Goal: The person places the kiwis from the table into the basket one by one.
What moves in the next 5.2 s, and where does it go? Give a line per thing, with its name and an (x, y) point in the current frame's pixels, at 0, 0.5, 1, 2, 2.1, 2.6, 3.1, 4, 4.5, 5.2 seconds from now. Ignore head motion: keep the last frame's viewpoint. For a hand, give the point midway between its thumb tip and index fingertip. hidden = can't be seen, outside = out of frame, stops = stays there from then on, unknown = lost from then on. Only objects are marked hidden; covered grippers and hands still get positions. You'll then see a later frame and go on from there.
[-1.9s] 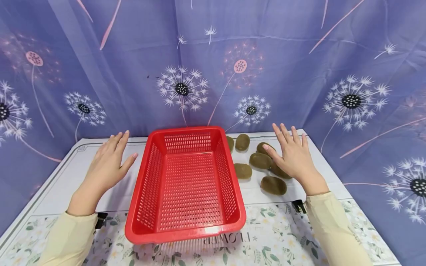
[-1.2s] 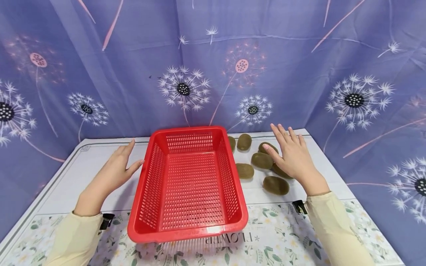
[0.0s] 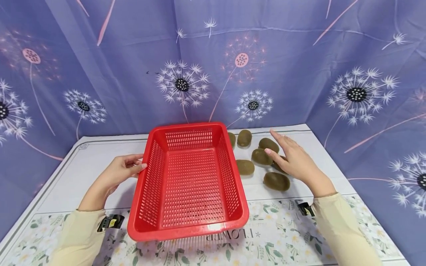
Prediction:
brown kiwi: (276, 181) (276, 181) (275, 181) (271, 175) (270, 173) (260, 159) (244, 142) (190, 130) (166, 157) (163, 188)
right hand: (271, 141) (269, 166) (272, 178) (273, 177) (272, 175) (262, 160) (245, 144) (191, 133) (169, 161) (168, 194)

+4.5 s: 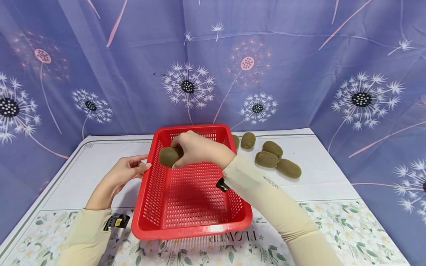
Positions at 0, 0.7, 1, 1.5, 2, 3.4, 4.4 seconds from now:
brown kiwi: (171, 157) (167, 188) (169, 200) (171, 212) (175, 215) stops
right hand: (174, 161) (172, 194) (174, 203) (177, 209) (171, 210) (214, 136) (253, 161)

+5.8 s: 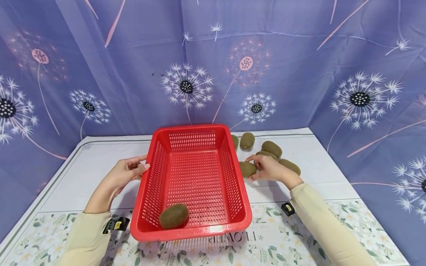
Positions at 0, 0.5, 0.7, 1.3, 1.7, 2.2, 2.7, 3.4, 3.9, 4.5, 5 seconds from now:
brown kiwi: (247, 169) (247, 155) (248, 150) (245, 137) (224, 127) (196, 121) (188, 129) (188, 149) (193, 153) stops
right hand: (250, 171) (252, 158) (253, 153) (250, 140) (229, 130) (202, 125) (193, 131) (193, 150) (198, 157) (202, 158) (200, 150)

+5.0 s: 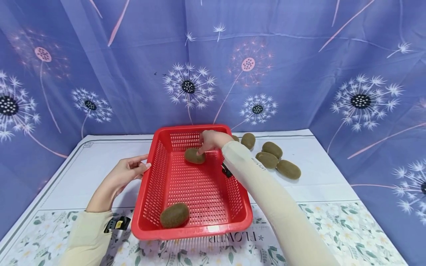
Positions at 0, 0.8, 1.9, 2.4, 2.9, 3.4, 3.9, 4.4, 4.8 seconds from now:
brown kiwi: (288, 169) (288, 169) (288, 169) (288, 169) (287, 170) (288, 165) (262, 150) (234, 133) (198, 132)
right hand: (201, 150) (217, 130) (285, 157) (291, 171) (291, 171) (292, 167) unknown

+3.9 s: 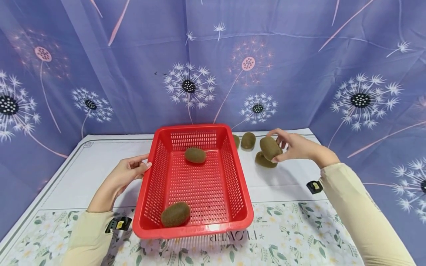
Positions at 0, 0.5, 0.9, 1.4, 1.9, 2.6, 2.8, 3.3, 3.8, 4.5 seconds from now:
brown kiwi: (263, 149) (235, 132) (198, 131) (173, 145) (171, 156) (173, 159) (176, 159) stops

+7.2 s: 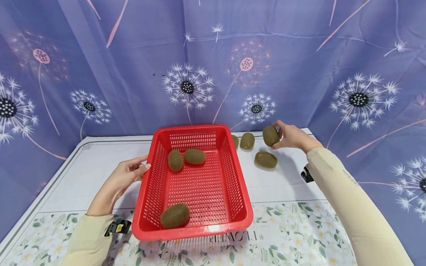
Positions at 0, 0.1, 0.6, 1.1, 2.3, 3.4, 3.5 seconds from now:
brown kiwi: (271, 136) (269, 134) (253, 124) (237, 117) (202, 128) (206, 143) (206, 145)
right hand: (274, 138) (272, 136) (256, 127) (240, 120) (206, 130) (209, 148) (210, 149)

